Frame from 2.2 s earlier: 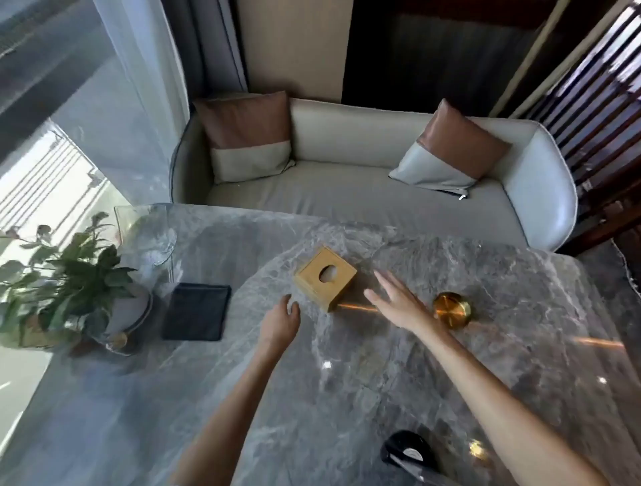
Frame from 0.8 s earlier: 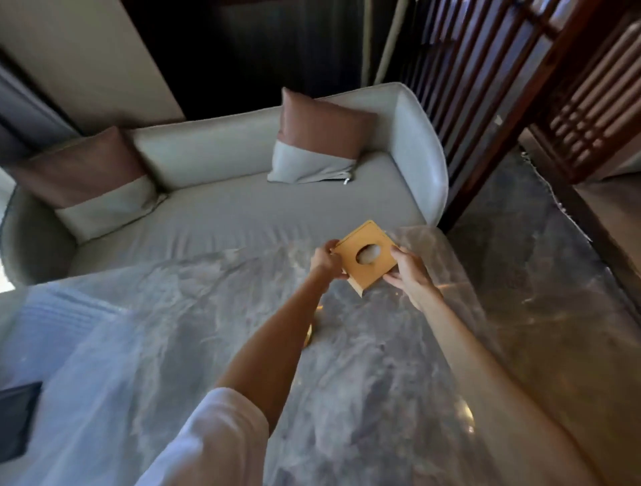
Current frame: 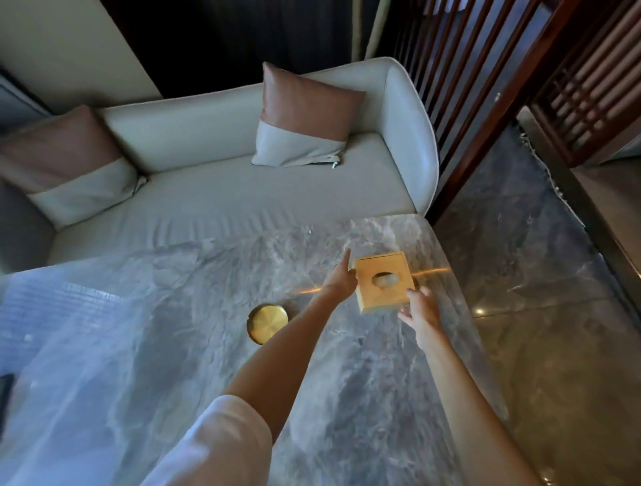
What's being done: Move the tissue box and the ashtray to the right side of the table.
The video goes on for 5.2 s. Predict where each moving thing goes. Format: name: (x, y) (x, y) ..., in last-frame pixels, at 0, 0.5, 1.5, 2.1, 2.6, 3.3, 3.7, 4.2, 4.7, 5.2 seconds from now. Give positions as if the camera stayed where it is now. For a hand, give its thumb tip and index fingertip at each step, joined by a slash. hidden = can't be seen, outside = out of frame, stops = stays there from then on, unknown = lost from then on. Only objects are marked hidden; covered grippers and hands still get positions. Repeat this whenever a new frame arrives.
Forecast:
card holder with black base: outside outside (277, 483) (405, 365) (399, 362) stops
round gold ashtray: (267, 324) (267, 324) (267, 324) (267, 324) (267, 324) (268, 324) (271, 322) (320, 423) (424, 450) (424, 458)
left hand: (350, 271)/(348, 249) (194, 363)/(211, 349) outside (393, 386)/(402, 376) (399, 373)/(398, 374) (244, 340)/(249, 334) (253, 345)/(258, 335) (300, 439)/(301, 419) (416, 467)/(411, 443) (355, 449)/(357, 424)
right hand: (407, 291)/(408, 286) (302, 377)/(300, 368) outside (436, 384)/(425, 380) (433, 365)/(417, 369) (298, 361)/(295, 353) (265, 330)/(280, 310) (333, 445)/(334, 419) (454, 476)/(452, 459) (431, 458)/(433, 437)

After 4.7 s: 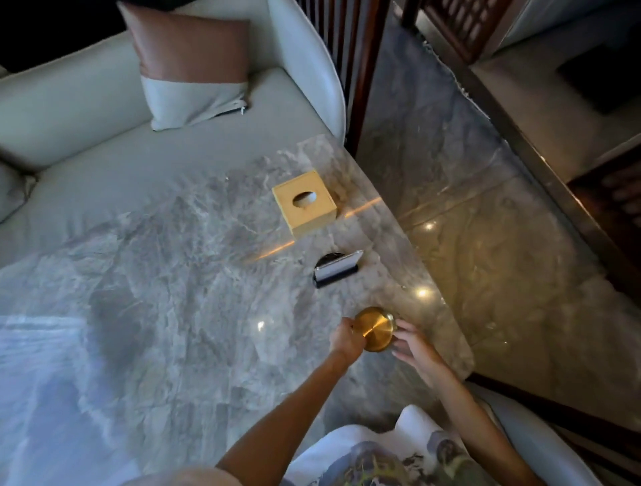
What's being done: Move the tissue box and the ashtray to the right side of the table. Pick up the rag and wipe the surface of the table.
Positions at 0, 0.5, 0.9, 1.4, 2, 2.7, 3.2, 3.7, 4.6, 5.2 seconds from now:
dark blue rag: outside outside outside outside outside outside (79, 453) (197, 431) (181, 289) (141, 336)
left hand: (362, 337)/(357, 324) (307, 340)/(307, 323) (155, 423)/(159, 401) outside outside outside outside outside/(193, 482) (84, 439)/(63, 430) (83, 439)/(61, 430)
right hand: (392, 333)/(391, 323) (367, 324)/(369, 310) (180, 411)/(205, 376) outside/(89, 432) outside outside outside outside/(179, 462) (149, 327)/(149, 308) (120, 368)/(112, 359)

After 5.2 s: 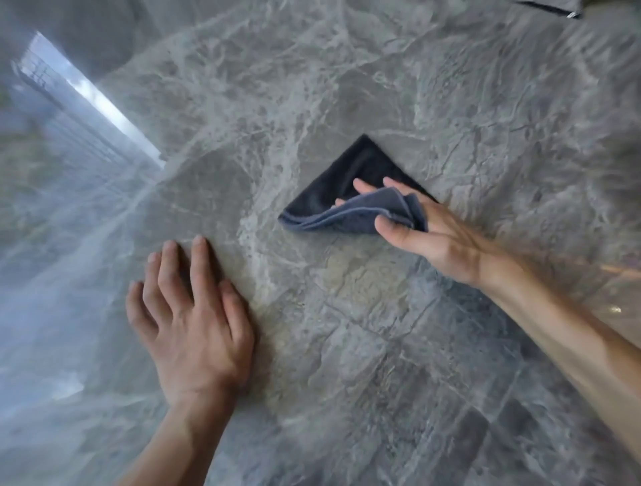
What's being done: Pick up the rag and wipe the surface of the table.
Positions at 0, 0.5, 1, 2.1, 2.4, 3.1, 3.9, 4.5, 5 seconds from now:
dark blue rag: (356, 195) (403, 251) (290, 213) (369, 213) (293, 231) (420, 283) (447, 161) (328, 221) (351, 307)
right hand: (374, 219)/(347, 193) (421, 268)/(417, 239) (326, 246)/(349, 203) (338, 205)/(361, 171) (250, 250)/(258, 205) (412, 259)/(453, 236) (420, 166)/(407, 128) (309, 260)/(290, 218) (342, 364)/(303, 339)

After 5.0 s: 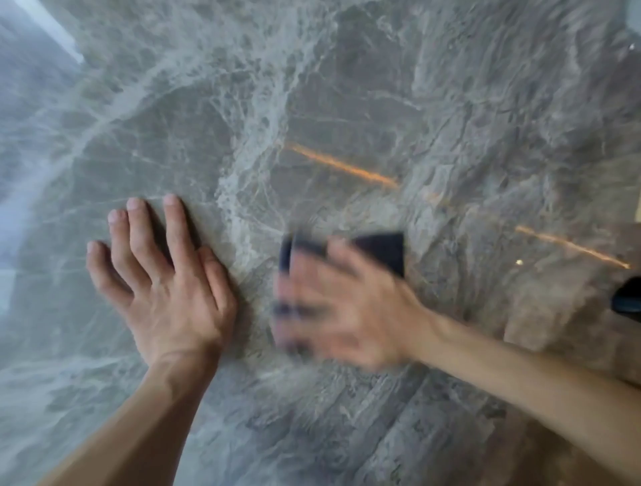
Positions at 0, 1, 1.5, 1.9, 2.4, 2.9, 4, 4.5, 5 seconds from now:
dark blue rag: (339, 286) (436, 246) (433, 91) (420, 182) (450, 106) (455, 75) (336, 76) (322, 113) (300, 171)
left hand: (203, 254)/(164, 199) (202, 253)/(163, 200) (202, 253)/(164, 200) (201, 256)/(162, 200) (199, 255)/(162, 202) (201, 257)/(163, 204) (203, 249)/(175, 203) (123, 404)/(90, 364) (210, 252)/(185, 213)
right hand: (317, 326)/(282, 303) (431, 291)/(395, 290) (378, 98)/(363, 73) (400, 228)/(360, 233) (407, 72)/(388, 79) (401, 76)/(406, 21) (462, 122)/(487, 121) unknown

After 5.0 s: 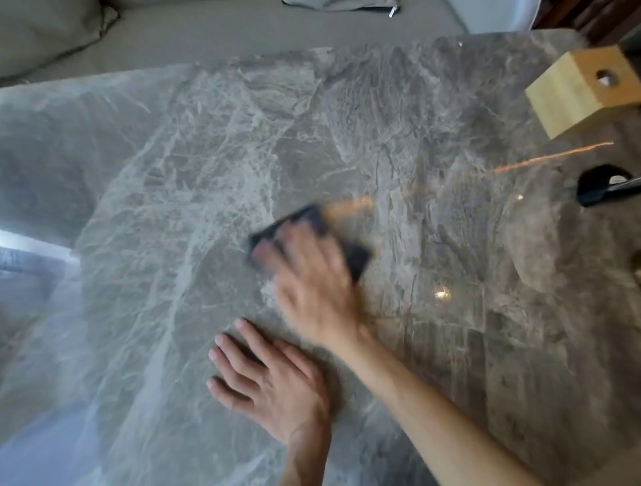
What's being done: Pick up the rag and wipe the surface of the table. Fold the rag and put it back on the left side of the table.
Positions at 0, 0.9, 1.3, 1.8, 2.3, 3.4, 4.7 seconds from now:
dark blue rag: (309, 256) (293, 354) (425, 348) (445, 390) (408, 239) outside outside
left hand: (281, 342)/(249, 326) (239, 476)/(197, 372) outside/(201, 378) outside/(205, 381) (237, 481)/(197, 380) outside unknown
right hand: (296, 271)/(284, 234) (268, 402)/(253, 352) (397, 348)/(427, 317) (412, 383)/(436, 353) (379, 247)/(388, 212) outside unknown

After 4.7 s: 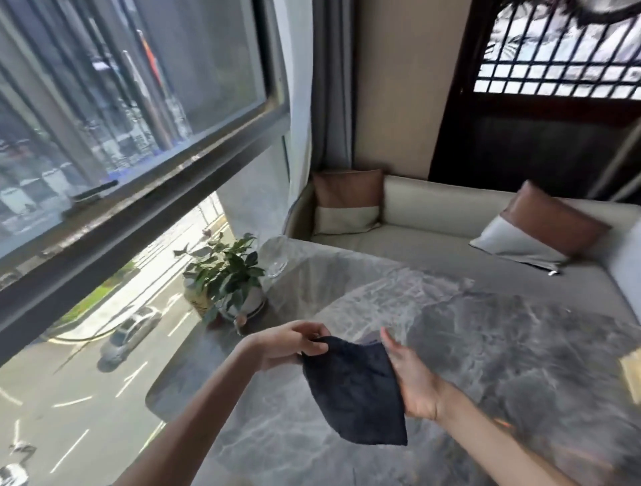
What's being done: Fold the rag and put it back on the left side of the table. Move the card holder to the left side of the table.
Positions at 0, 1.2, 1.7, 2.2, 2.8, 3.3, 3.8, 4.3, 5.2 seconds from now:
dark blue rag: (359, 389) (296, 275) (294, 325) stops
left hand: (326, 352)/(328, 347) (279, 272)/(284, 268) (267, 338)/(278, 327) (287, 292)/(293, 291) (426, 423)/(433, 415) (573, 447)/(572, 447) outside outside outside/(622, 380)
right hand: (374, 326)/(334, 356) (302, 281)/(299, 273) (297, 355)/(294, 338) (316, 293)/(314, 291) outside/(564, 478) outside outside outside outside

